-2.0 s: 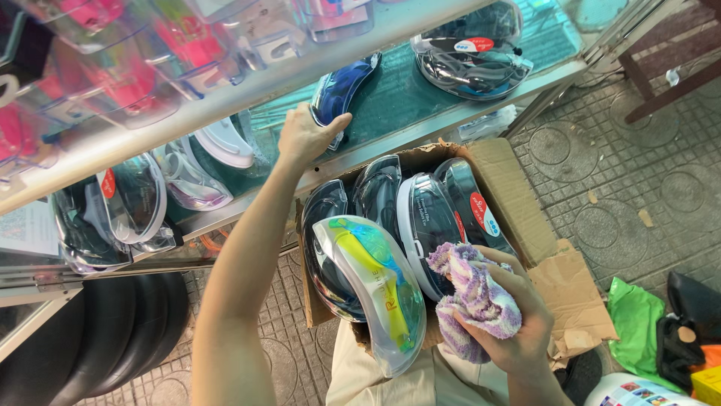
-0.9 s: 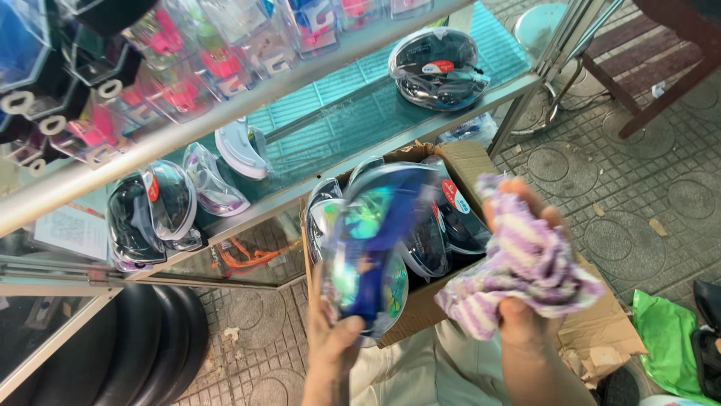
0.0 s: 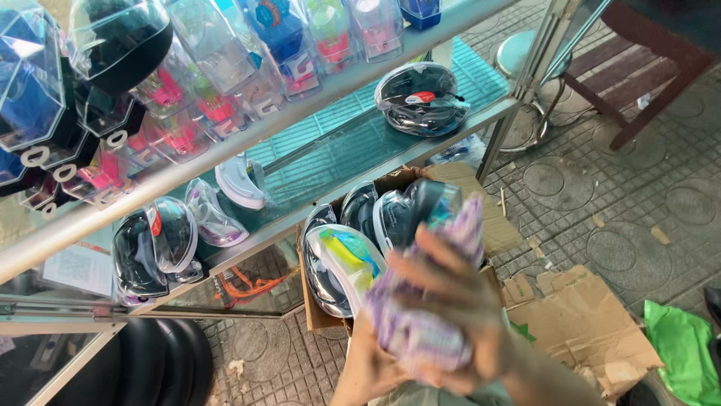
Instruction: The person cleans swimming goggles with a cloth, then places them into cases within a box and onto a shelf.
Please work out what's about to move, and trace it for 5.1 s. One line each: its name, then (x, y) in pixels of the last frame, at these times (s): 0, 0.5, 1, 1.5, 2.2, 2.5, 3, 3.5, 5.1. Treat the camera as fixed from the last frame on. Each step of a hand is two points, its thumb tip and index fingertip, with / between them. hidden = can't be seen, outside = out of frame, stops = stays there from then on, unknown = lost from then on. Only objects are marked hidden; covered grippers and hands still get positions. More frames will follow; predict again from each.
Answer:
purple and white striped cloth: (419, 304) (414, 302) (366, 335) (432, 336) (431, 296) (433, 290) (436, 285) (458, 268) (499, 217)
clear case with blue goggles: (426, 231) (418, 229) (359, 236) (383, 233) (240, 214) (259, 190) (271, 175) stops
left hand: (437, 371)/(408, 286) (422, 356)/(381, 273) (362, 312)/(323, 251) (359, 321)/(387, 267) (218, 252)/(240, 231) (246, 210)/(264, 204) (266, 189)/(265, 191) (296, 190)/(289, 181) unknown
right hand: (411, 359)/(393, 296) (389, 346)/(386, 285) (363, 387)/(361, 321) (393, 364)/(399, 323) (425, 302)/(434, 268) (426, 296)/(433, 262) (429, 291)/(436, 258) (447, 277)/(457, 244) (490, 221)/(494, 197)

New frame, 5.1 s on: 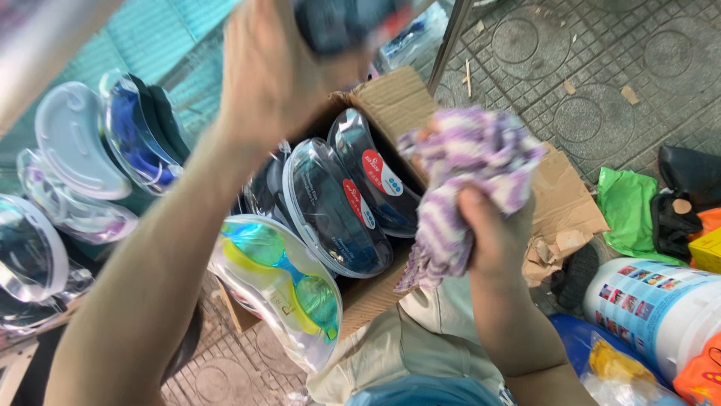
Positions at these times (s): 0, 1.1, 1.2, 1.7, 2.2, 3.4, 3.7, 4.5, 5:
purple and white striped cloth: (467, 186) (446, 254) (492, 212) (498, 251) (405, 273) (475, 197) (453, 197) (438, 198) (429, 205)
white-rimmed case with dark goggles: hidden (369, 273) (386, 283) (382, 293) (319, 263) (286, 207) (195, 127) (207, 101) (179, 101)
right hand: (454, 195)/(461, 153) (422, 298)/(423, 220) (502, 219)/(480, 135) (469, 290)/(489, 192) (365, 324)/(397, 234) (514, 183)/(479, 114) (479, 186)/(460, 121) (447, 192)/(444, 141) (429, 201)/(419, 156)

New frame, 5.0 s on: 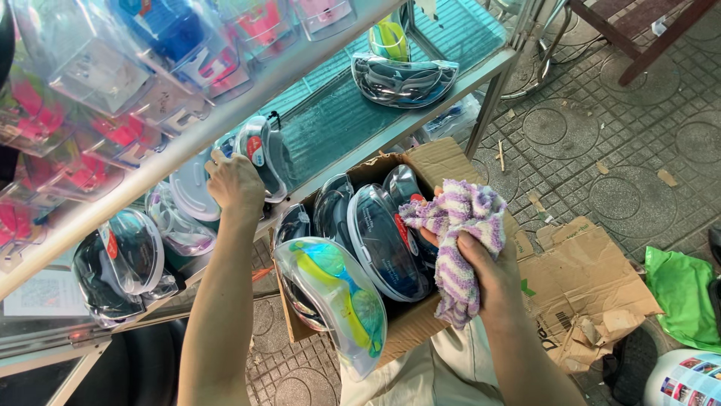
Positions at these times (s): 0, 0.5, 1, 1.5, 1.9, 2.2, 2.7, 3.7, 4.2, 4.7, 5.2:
purple and white striped cloth: (462, 239) (462, 251) (464, 249) (502, 249) (529, 264) (496, 281) (445, 275) (450, 249) (432, 262) (412, 294) (467, 290)
clear black-based case with grey goggles: (403, 81) (403, 81) (402, 86) (621, 129) (529, 253) (433, 288) (425, 303) (420, 320) (405, 323) (382, 291) (336, 273)
left hand: (241, 160)/(235, 158) (392, 98)/(413, 61) (392, 117)/(400, 74) (490, 223)/(468, 147) (451, 278)/(417, 210) (394, 318)/(400, 245) (401, 283)/(382, 242) (423, 315)/(399, 259) (411, 305)/(384, 256) (380, 298)/(364, 255) (336, 250)/(379, 225)
right hand: (462, 235)/(453, 200) (464, 252)/(452, 220) (465, 254)/(453, 228) (505, 256)/(493, 225) (522, 277)/(512, 228) (481, 314)/(486, 240) (430, 308)/(433, 241) (442, 292)/(427, 221) (419, 297)/(425, 216) (392, 307)/(403, 224) (455, 308)/(478, 267)

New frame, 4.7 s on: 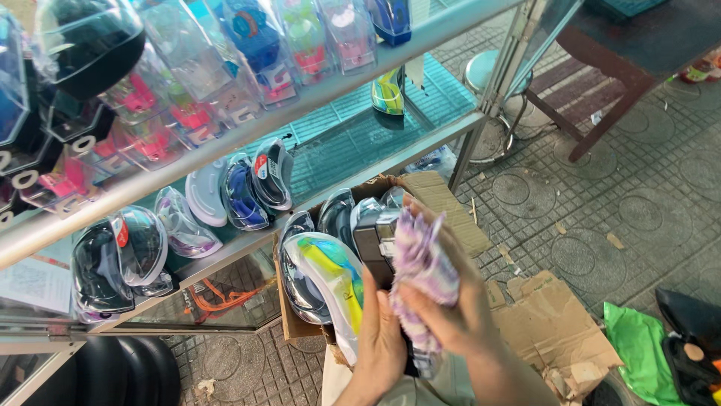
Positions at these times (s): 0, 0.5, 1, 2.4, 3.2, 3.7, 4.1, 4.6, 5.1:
purple and white striped cloth: (424, 276) (462, 296) (477, 258) (458, 244) (456, 251) (458, 254) (458, 259) (492, 248) (458, 237)
clear black-based case with grey goggles: (394, 276) (374, 241) (359, 197) (299, 165) stops
clear case with neon yellow goggles: (389, 92) (389, 92) (389, 92) hidden hidden (392, 134) (385, 129) (434, 137) (464, 200)
left hand: (383, 301)/(366, 266) (348, 249)/(385, 232) (360, 207)/(365, 184) (308, 150)/(294, 133) unknown
right hand: (404, 289)/(418, 216) (451, 312)/(471, 277) (476, 258)/(479, 227) (448, 251)/(448, 228) (443, 257)/(445, 233) (447, 261)/(446, 235) (451, 268)/(451, 240) (489, 245)/(484, 222) (451, 273)/(467, 209)

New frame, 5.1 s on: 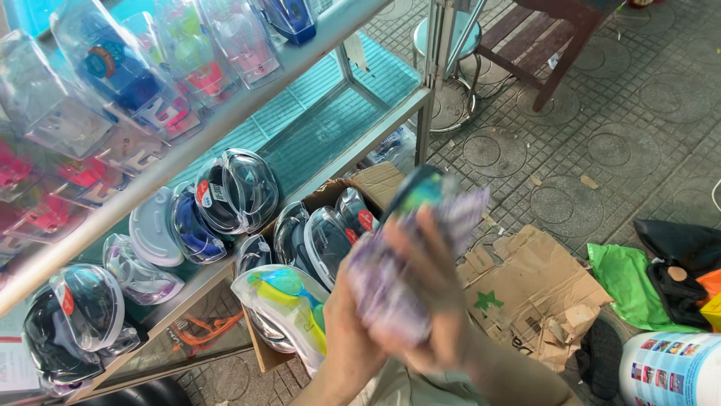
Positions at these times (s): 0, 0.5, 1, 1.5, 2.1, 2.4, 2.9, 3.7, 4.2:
purple and white striped cloth: (400, 271) (388, 282) (419, 267) (378, 281) (437, 236) (419, 243) (402, 258) (386, 254) (453, 230)
clear case with neon yellow goggles: (411, 214) (404, 224) (359, 243) (348, 274) (369, 294) (338, 280) (172, 269) (186, 230) (201, 220)
left hand: (412, 301)/(367, 243) (399, 307)/(356, 251) (355, 335)/(321, 265) (338, 332)/(306, 276) (315, 314)/(331, 265) (304, 311)/(323, 260) (161, 286)/(183, 264) (185, 224)/(169, 239) (243, 300)/(235, 290)
right hand: (398, 312)/(405, 237) (383, 315)/(383, 252) (418, 284)/(409, 252) (348, 343)/(359, 246) (436, 217)/(423, 185) (419, 234)/(410, 212) (406, 254)/(396, 206) (385, 253)/(374, 210) (473, 202)/(456, 164)

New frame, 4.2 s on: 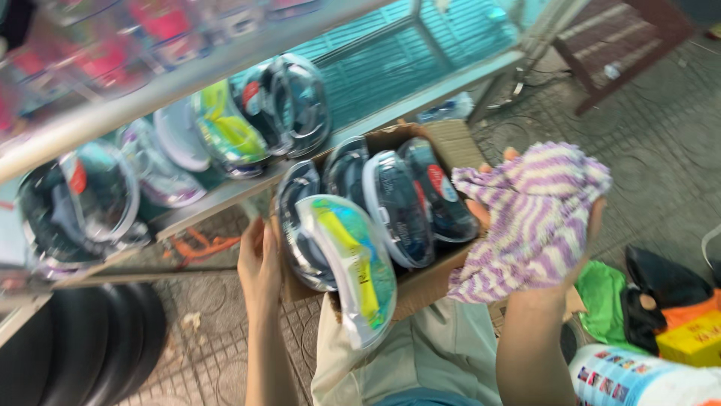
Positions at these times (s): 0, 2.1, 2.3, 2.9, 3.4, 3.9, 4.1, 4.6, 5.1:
purple and white striped cloth: (534, 223) hidden (555, 12) (503, 65) (596, 145) (578, 232) (525, 276) (354, 355) (309, 395)
open cardboard box of goggles: (377, 220) (353, 239) (356, 238) (340, 228) (341, 230) (350, 233) stops
left hand: (267, 229)/(256, 217) (244, 294)/(234, 283) (244, 284)/(235, 272) (251, 268)/(243, 250) (256, 279)/(245, 258) (261, 348)/(227, 327) outside/(358, 369) outside/(308, 363) outside

